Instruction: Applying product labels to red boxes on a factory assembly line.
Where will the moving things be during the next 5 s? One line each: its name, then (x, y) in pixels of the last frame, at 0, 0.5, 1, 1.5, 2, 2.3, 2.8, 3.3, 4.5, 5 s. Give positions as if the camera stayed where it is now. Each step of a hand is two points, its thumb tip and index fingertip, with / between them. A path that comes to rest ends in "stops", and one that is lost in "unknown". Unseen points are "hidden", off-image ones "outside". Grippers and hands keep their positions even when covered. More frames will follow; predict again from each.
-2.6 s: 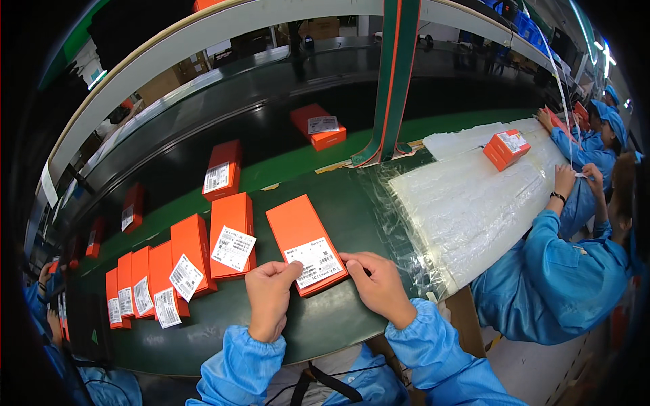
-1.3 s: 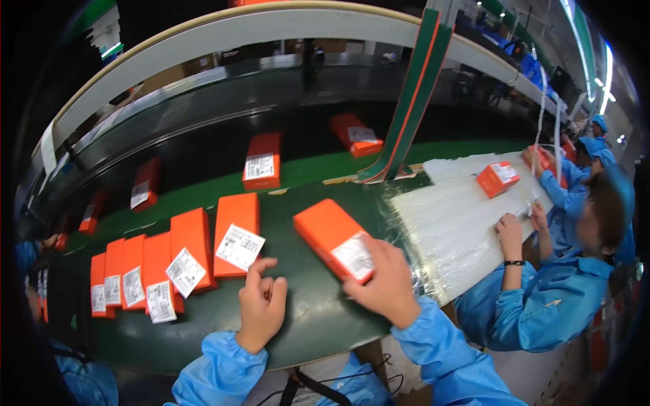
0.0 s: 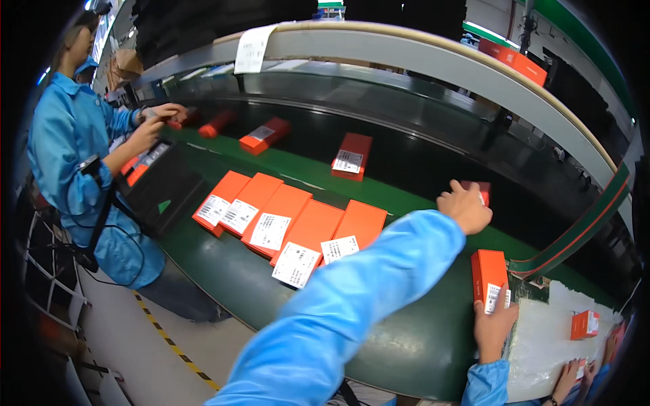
red box: (491, 281) (475, 287) (475, 297) (472, 300) (472, 300) (472, 300) (472, 300) (472, 300) (498, 305) (497, 297)
red box: (475, 194) (254, 187) (233, 193) stops
white product label: (497, 298) (482, 315) (474, 325) (481, 357) (490, 353) (486, 368) (486, 393) (486, 325) (494, 321) (487, 317)
left hand: (481, 211)/(470, 192) (251, 215)/(241, 178) (276, 227)/(263, 195) (455, 325)/(462, 309) (441, 331)/(439, 335) (450, 354)/(452, 361) (455, 376)/(453, 371) (441, 306)/(434, 309) (448, 317)/(442, 306) (432, 306)/(433, 291)
right hand: (479, 306)/(509, 285) (456, 310)/(489, 289) (450, 322)/(485, 308) (457, 341)/(470, 326) (448, 353)/(463, 326) (442, 366)/(455, 335) (460, 384)/(465, 365) outside/(480, 401) (473, 319)/(475, 305) (448, 322)/(484, 295)

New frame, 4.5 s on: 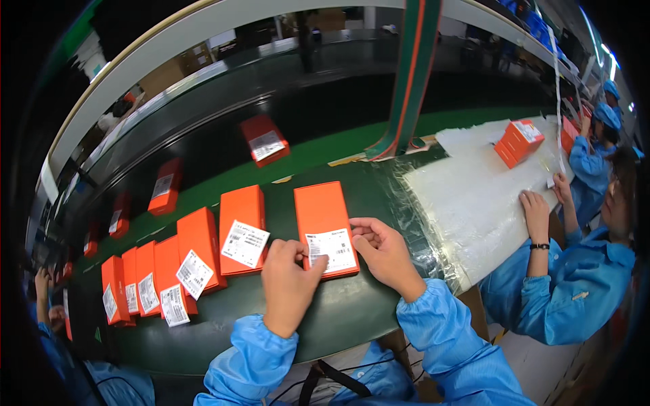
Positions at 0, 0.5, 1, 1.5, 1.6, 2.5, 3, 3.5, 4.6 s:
red box: (325, 228) (289, 233) (543, 220) (543, 220) (543, 220) (543, 220) (543, 220) (543, 220) hidden
red box: (264, 140) (264, 140) (264, 140) (299, 214) (308, 232) (299, 239) stops
white product label: (331, 250) (319, 250) (490, 201) hidden hidden hidden hidden hidden hidden
white product label: (266, 145) (266, 145) (266, 145) (303, 244) (321, 276) (266, 324) (271, 320) (312, 263) (310, 259)
label backing paper: hidden hidden hidden hidden hidden hidden hidden (294, 261) (257, 254)
left hand: (322, 257)/(306, 253) (302, 257)/(295, 242) (316, 276)/(314, 265) (308, 263)/(301, 253) (313, 262)/(303, 248) (310, 282)/(319, 276) (316, 288)/(319, 283) (271, 265)/(269, 267) (246, 249)/(253, 244)
right hand: (358, 238)/(352, 223) (333, 259)/(351, 208) (318, 172)/(329, 137) (323, 250)/(326, 220) (338, 274)/(334, 250) (307, 289)/(314, 270) (309, 293)/(312, 272) (361, 240)/(366, 239) (350, 235)/(356, 231)

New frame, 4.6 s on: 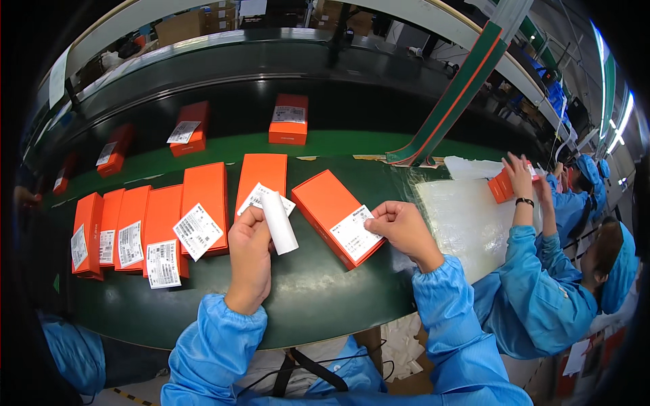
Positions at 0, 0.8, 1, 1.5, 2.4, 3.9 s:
red box: (337, 218) (440, 205) (477, 195) (487, 211) stops
red box: (289, 120) (289, 120) (289, 120) (335, 110) (347, 235) (347, 235)
white product label: (356, 232) (451, 222) (463, 221) (494, 218) hidden hidden
white product label: (289, 115) (289, 115) (289, 115) (335, 112) (371, 273) (382, 245)
label backing paper: (279, 222) (358, 273) (423, 333) hidden hidden hidden
left hand: (269, 215)/(277, 211) (343, 272)/(339, 269) (401, 334)/(410, 324) (353, 299)/(359, 289) (337, 248)/(333, 226) (294, 230)/(290, 234)
right hand: (366, 224)/(370, 222) (428, 232)/(449, 208) (445, 204)/(461, 186) (318, 135)/(344, 117) (367, 241)/(366, 208) (391, 244)/(390, 246)

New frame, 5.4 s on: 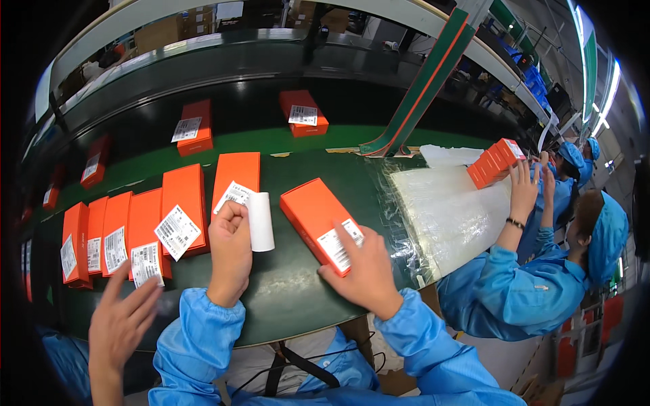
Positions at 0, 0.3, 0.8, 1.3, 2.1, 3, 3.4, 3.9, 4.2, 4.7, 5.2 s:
red box: (320, 223) (437, 193) (512, 213) (512, 213) (512, 213) (512, 213) (512, 213) (512, 213) (512, 213) hidden hidden
red box: (304, 113) (304, 113) (323, 103) (346, 228) (333, 226) (329, 202) (329, 202) (329, 202) (329, 202) (329, 202) (331, 194)
white product label: (341, 245) (447, 206) (465, 202) (465, 202) hidden hidden hidden hidden hidden hidden hidden
white product label: (303, 116) (303, 116) (328, 107) (373, 242) (409, 235) (379, 269) (340, 256) (360, 202) (330, 215) (330, 218) (353, 214)
label backing paper: (261, 221) (362, 285) hidden hidden hidden hidden hidden hidden hidden hidden hidden
label backing paper: hidden hidden hidden hidden hidden hidden hidden (261, 202) (223, 200) (236, 205) (276, 214)
left hand: (256, 213)/(253, 217) (345, 283)/(346, 277) (378, 329)/(387, 309) (322, 198)/(318, 189) (317, 241)/(349, 210) (338, 247)/(344, 236) (342, 253)/(342, 246) (242, 210)/(248, 210) (210, 197)/(226, 186) (226, 199)/(239, 188) (267, 211)/(268, 214)
right hand: (327, 272)/(346, 223) (428, 214)/(447, 191) (316, 128)/(333, 114) (329, 266)/(351, 229) (397, 236)/(397, 215) (348, 250)/(352, 239) (340, 253)/(337, 235) (369, 215)/(369, 222) (347, 220)/(351, 227) (346, 223)/(353, 227) (313, 235)/(337, 196)

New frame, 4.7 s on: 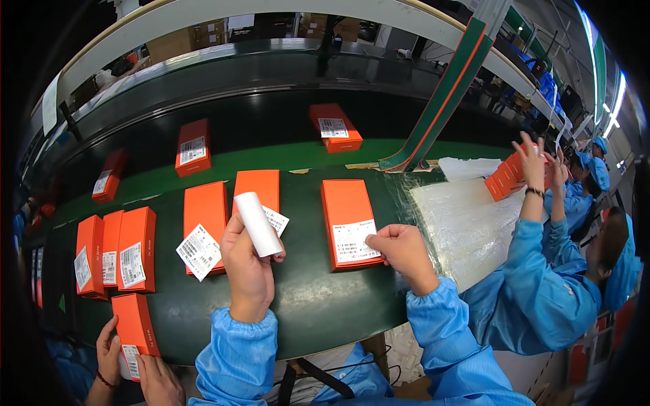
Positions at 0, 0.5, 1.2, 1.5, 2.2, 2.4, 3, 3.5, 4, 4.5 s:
red box: (350, 223) (354, 213) (524, 221) (524, 221) (524, 221) (524, 221) (524, 221) (524, 221) hidden hidden
red box: (335, 128) (335, 128) (335, 128) (368, 125) (348, 239) stops
white product label: (355, 242) (378, 238) (494, 223) (494, 223) hidden hidden hidden hidden hidden hidden
white product label: (333, 128) (333, 128) (333, 128) (368, 128) (354, 263) (363, 255) (345, 307) (345, 294) (350, 293) (366, 260)
label backing paper: (258, 224) (299, 232) hidden hidden hidden hidden hidden hidden hidden hidden
left hand: (248, 219)/(261, 207) (290, 230)/(291, 233) (418, 355)/(423, 343) (321, 247)/(328, 238) (340, 254)/(335, 238) (332, 249)/(334, 238) (361, 287)/(361, 289) (356, 281)/(353, 271) (342, 276)/(336, 275) (226, 225)/(240, 214)
right hand: (368, 239)/(374, 243) (335, 251)/(358, 212) (365, 160)/(377, 129) (361, 141)/(375, 131) (363, 282)/(399, 250) (369, 260)/(367, 252) (353, 297)/(353, 295) (354, 297)/(363, 271) (371, 281)/(374, 274) (379, 251)/(382, 252)

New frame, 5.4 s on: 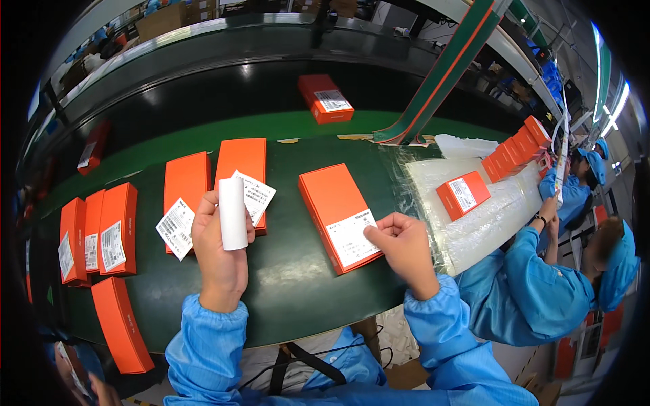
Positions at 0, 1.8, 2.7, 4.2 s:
red box: (325, 98) (383, 96) (340, 220) (340, 220)
white product label: (354, 238) hidden (461, 200) hidden
white product label: (332, 100) hidden (393, 229) (324, 260)
left hand: (220, 201)/(233, 186) (337, 257)/(337, 240) (295, 235)/(292, 219) (321, 235)/(307, 238)
right hand: (367, 231)/(372, 229) (375, 109)/(384, 100) (378, 223)/(386, 216) (330, 248)/(337, 240)

